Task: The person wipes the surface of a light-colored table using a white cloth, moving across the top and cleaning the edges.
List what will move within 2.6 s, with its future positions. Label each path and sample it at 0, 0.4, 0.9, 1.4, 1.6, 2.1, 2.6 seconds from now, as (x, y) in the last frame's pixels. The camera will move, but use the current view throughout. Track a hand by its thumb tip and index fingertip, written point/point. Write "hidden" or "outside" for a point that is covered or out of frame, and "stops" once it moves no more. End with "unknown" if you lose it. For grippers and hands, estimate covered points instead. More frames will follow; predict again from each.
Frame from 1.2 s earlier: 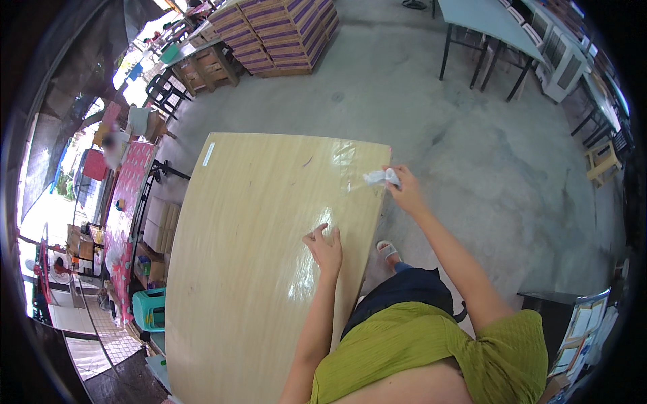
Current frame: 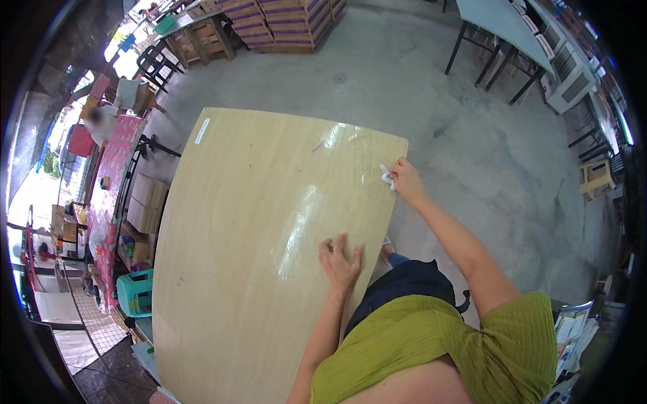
white cloth: (388, 178) (392, 164) (390, 177) (381, 197) (388, 185) (398, 162) (393, 177)
right hand: (392, 177)/(390, 175) (394, 166)/(395, 165) (393, 175)/(392, 172) (384, 199)/(384, 197) (389, 188)/(389, 185) (401, 159)/(402, 159) (396, 175)/(397, 176)

